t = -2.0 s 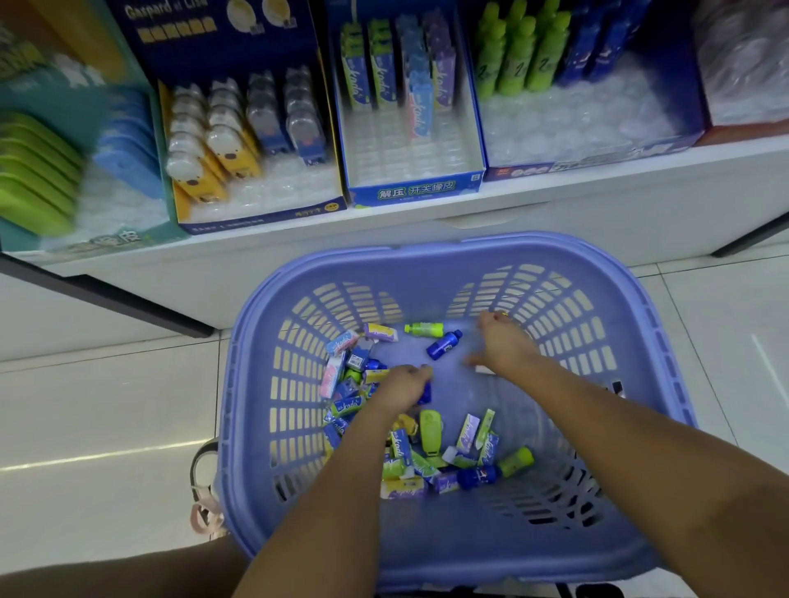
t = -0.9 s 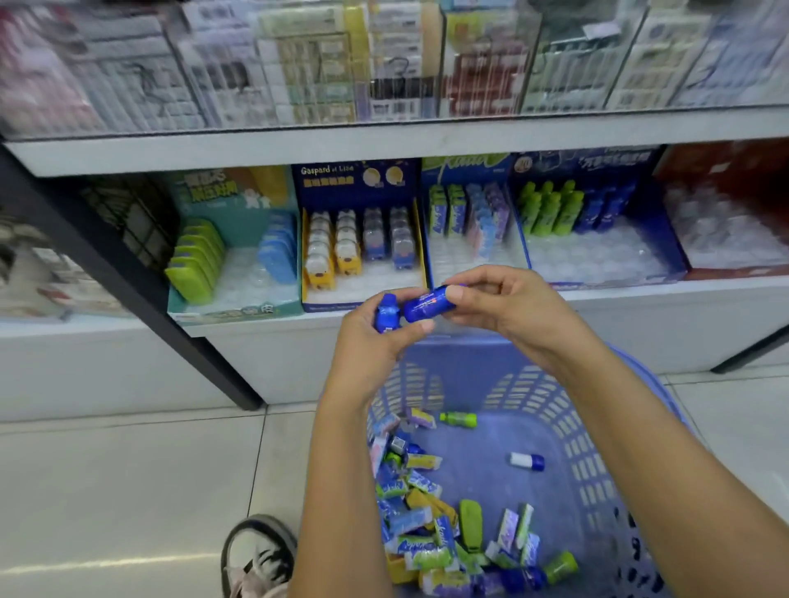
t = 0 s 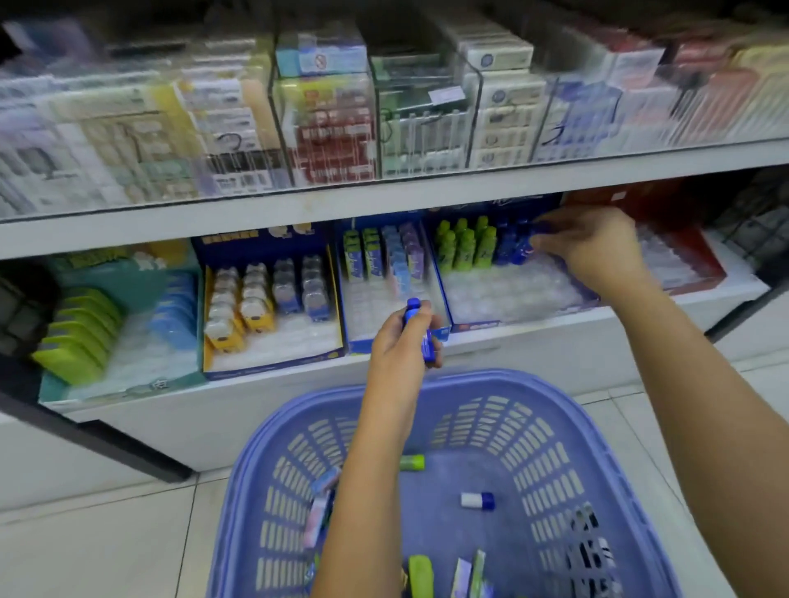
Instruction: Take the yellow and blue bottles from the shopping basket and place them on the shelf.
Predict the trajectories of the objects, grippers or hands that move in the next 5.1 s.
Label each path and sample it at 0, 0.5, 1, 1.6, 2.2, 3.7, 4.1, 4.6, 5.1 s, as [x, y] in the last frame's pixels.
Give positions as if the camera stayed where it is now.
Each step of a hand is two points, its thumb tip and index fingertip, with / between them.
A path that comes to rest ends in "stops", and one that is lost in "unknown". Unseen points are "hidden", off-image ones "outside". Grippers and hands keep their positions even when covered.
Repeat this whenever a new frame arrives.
blue mini soda bottle: [524, 244] [545, 238] [548, 243] hidden hidden hidden hidden hidden hidden
blue mini soda bottle: [422, 333] [476, 319] [488, 309] [556, 241] [556, 253] stops
blue mini soda bottle: hidden hidden hidden hidden hidden [467, 559] [473, 540] [469, 512] [458, 389]
blue eraser with clear cap: hidden hidden hidden hidden hidden hidden hidden [414, 561] [421, 411]
left hand: [424, 308]/[436, 309] [475, 313]/[486, 307] [505, 317]/[489, 289] [518, 342]/[505, 291] [519, 343]/[507, 295] [371, 559]/[368, 561] [402, 578]/[422, 570] [416, 576]/[415, 569] [442, 393]/[445, 408]
right hand: [532, 240]/[535, 223] [550, 237]/[544, 220] [522, 232]/[535, 232] [564, 248]/[554, 227] [560, 244]/[550, 245] [482, 559]/[489, 561] [477, 558]/[488, 549] [465, 519]/[467, 513] [471, 404]/[444, 380]

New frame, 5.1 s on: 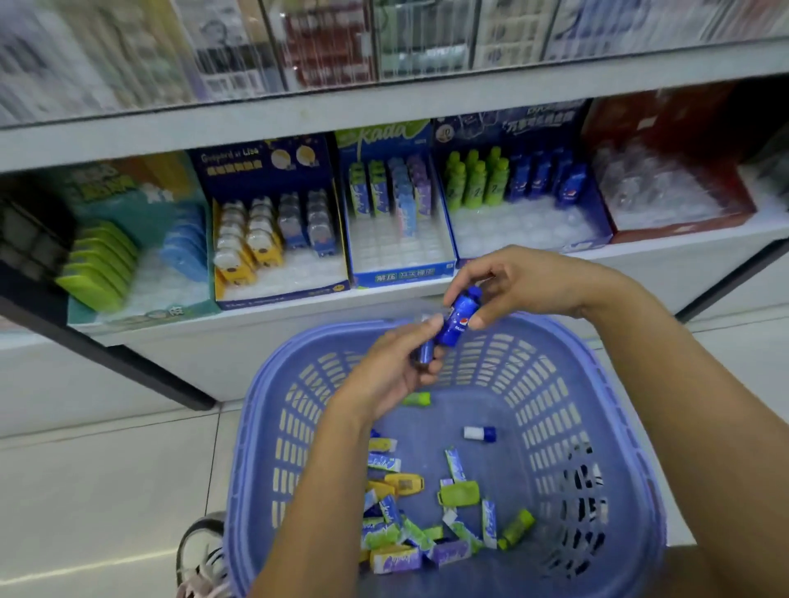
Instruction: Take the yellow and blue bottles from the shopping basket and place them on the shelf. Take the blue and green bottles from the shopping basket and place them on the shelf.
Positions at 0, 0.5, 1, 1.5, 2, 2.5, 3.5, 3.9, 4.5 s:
blue mini soda bottle: [459, 317] [532, 189] [550, 187] stops
blue eraser with clear cap: [427, 348] [447, 292] [462, 275] [459, 256] [342, 226] [297, 234] [293, 242] stops
left hand: [444, 322]/[446, 336] [446, 254]/[471, 270] [458, 278]/[482, 260] [463, 269]/[454, 243] [333, 258]/[324, 234] [305, 308]/[284, 270] [293, 306]/[292, 282] [366, 424]/[377, 413] [359, 430]/[364, 426]
right hand: [471, 332]/[446, 308] [537, 183]/[542, 165] [551, 184]/[550, 164] [541, 179]/[546, 158] [344, 215]/[344, 196] [288, 229]/[286, 219] [284, 235]/[289, 225] [430, 397]/[422, 390] [411, 406]/[422, 402]

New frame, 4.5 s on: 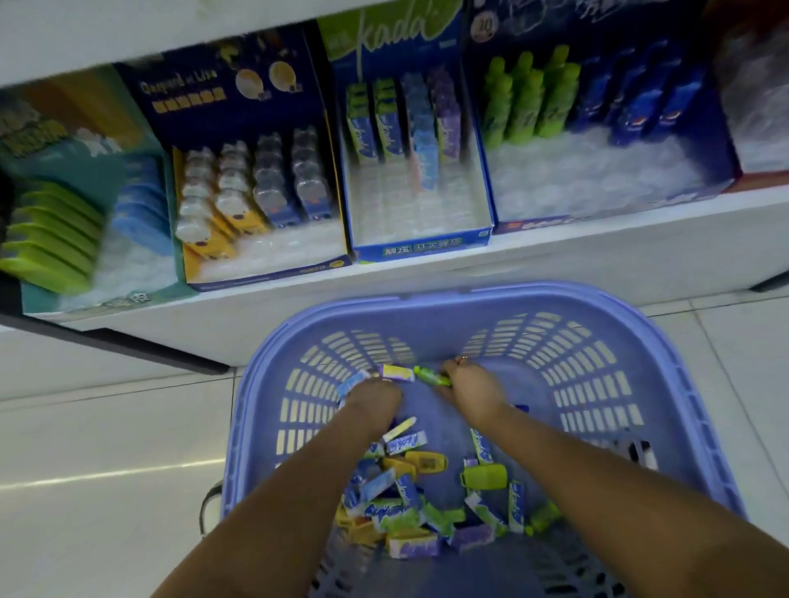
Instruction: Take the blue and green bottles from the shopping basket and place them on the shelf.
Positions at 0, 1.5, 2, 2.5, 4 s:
green mini soda bottle: [433, 376] [436, 243] [572, 96] [504, 134] [505, 134]
blue mini soda bottle: hidden [376, 282] [443, 275] [432, 247] [607, 117]
left hand: [376, 405]/[382, 398] [446, 278]/[417, 259] [413, 215]/[472, 257] [419, 244]/[461, 228] [590, 258]/[576, 180]
right hand: [434, 380]/[447, 373] [427, 249]/[419, 225] [568, 81]/[591, 61] [492, 129]/[509, 105] [596, 116]/[599, 85]

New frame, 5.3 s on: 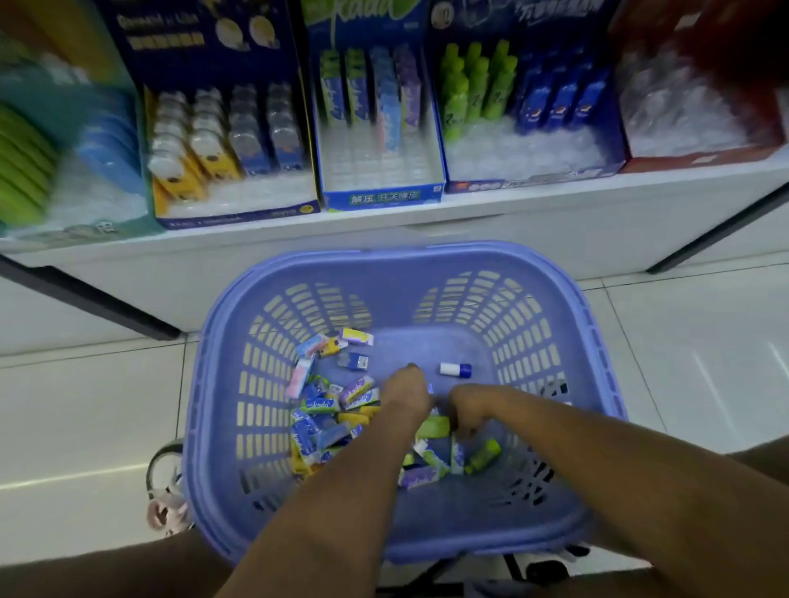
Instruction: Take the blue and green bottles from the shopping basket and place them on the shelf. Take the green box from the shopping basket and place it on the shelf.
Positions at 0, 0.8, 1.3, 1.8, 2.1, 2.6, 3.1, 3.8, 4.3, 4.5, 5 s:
green and blue Kada eraser: [457, 454] [405, 349] [224, 113] [327, 79] [328, 91] [318, 107] [336, 108] stops
green and blue Kada eraser: hidden [373, 317] [165, 237] [225, 206] [254, 195] [281, 165] [364, 92] [361, 107] stops
flat lime green case: [433, 427] [433, 427] [433, 427] [433, 427] [433, 427] [433, 427] [433, 427] [433, 427] [424, 421] [428, 424] [424, 371]
left hand: [434, 397]/[413, 380] [379, 315]/[378, 318] [171, 209]/[195, 218] [233, 202]/[241, 189] [259, 192]/[273, 178] [287, 166]/[281, 155] [396, 219]/[375, 160] [380, 309]/[391, 303] [399, 448]/[396, 442] [406, 464]/[397, 451] [391, 377]/[385, 383]
right hand: [463, 434]/[472, 427] [414, 329]/[396, 332] [252, 106]/[251, 79] [347, 57]/[345, 44] [346, 78]/[340, 60] [302, 84]/[316, 72] [371, 88]/[370, 70] [385, 269]/[402, 257] [433, 430]/[422, 404] [434, 424]/[426, 409] [418, 363]/[431, 368]

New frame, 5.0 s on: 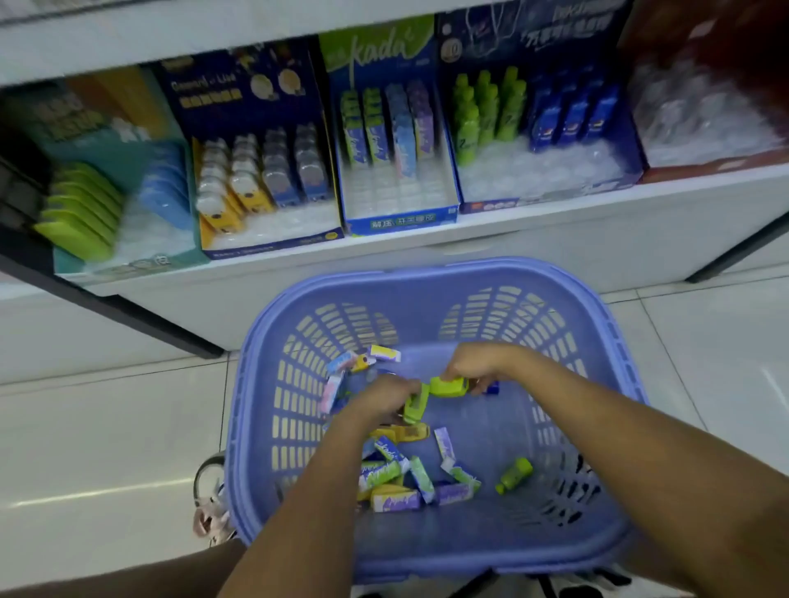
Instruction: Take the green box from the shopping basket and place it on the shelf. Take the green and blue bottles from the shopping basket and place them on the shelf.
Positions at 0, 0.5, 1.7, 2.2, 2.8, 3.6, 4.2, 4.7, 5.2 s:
flat lime green case: [449, 386] [284, 223] [123, 180] [119, 179] [115, 173] stops
flat lime green case: [415, 403] [219, 283] [104, 293] [85, 260] [102, 177] [111, 190] stops
green and blue Kada eraser: [462, 475] [462, 475] [462, 475] [462, 475] [462, 475] [462, 475] [462, 475] [462, 475] [460, 456]
left hand: [416, 392]/[410, 397] [191, 250]/[239, 250] [88, 293]/[71, 272] [66, 264]/[49, 242] [152, 253]/[131, 231] [155, 256]/[145, 235] [154, 253]/[141, 232] [349, 331]/[348, 348] [407, 481]/[426, 447]
right hand: [443, 378]/[455, 383] [296, 232]/[284, 213] [116, 164]/[116, 152] [105, 154]/[126, 146] [94, 163]/[80, 138] [108, 168]/[110, 170] [101, 165]/[99, 149] [399, 378]/[400, 366] [465, 487]/[465, 470]

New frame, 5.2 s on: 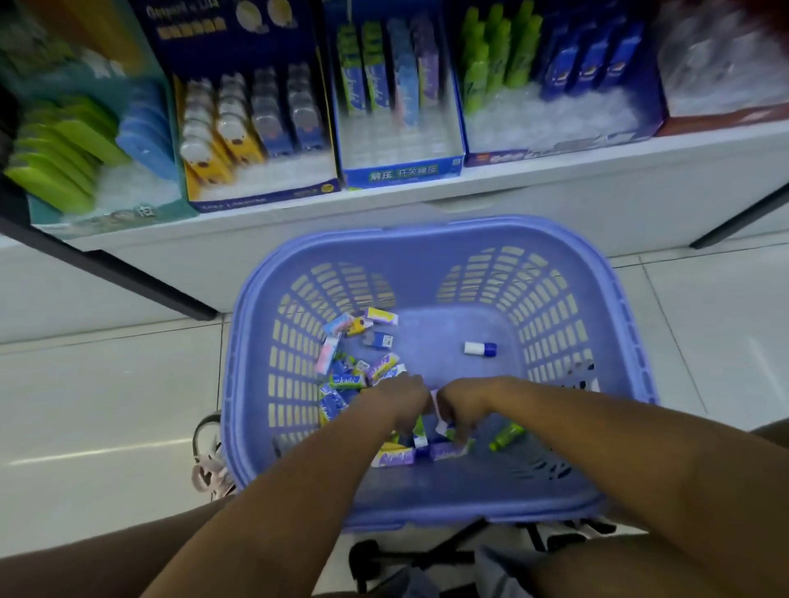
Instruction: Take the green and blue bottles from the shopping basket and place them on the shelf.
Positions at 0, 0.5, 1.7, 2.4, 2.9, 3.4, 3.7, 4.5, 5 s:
green and blue Kada eraser: [446, 420] [454, 400] [235, 154] [345, 75] [354, 95] stops
green and blue Kada eraser: [419, 432] [413, 370] [157, 199] [251, 197] [268, 173] [332, 153] [361, 70] [371, 67] [372, 85]
left hand: [404, 440]/[423, 408] [419, 381]/[401, 377] [236, 169]/[242, 197] [277, 180]/[303, 164] [306, 168]/[314, 164] [336, 147]/[347, 148] [364, 139]/[380, 130] [405, 191]/[389, 135] [400, 199]/[392, 141]
right hand: [460, 446]/[461, 430] [449, 416]/[457, 404] [268, 141]/[251, 121] [354, 62]/[355, 40] [357, 89]/[355, 72] [366, 164]/[340, 147] [392, 85]/[395, 56] [376, 54]/[379, 47] [377, 69]/[372, 68]

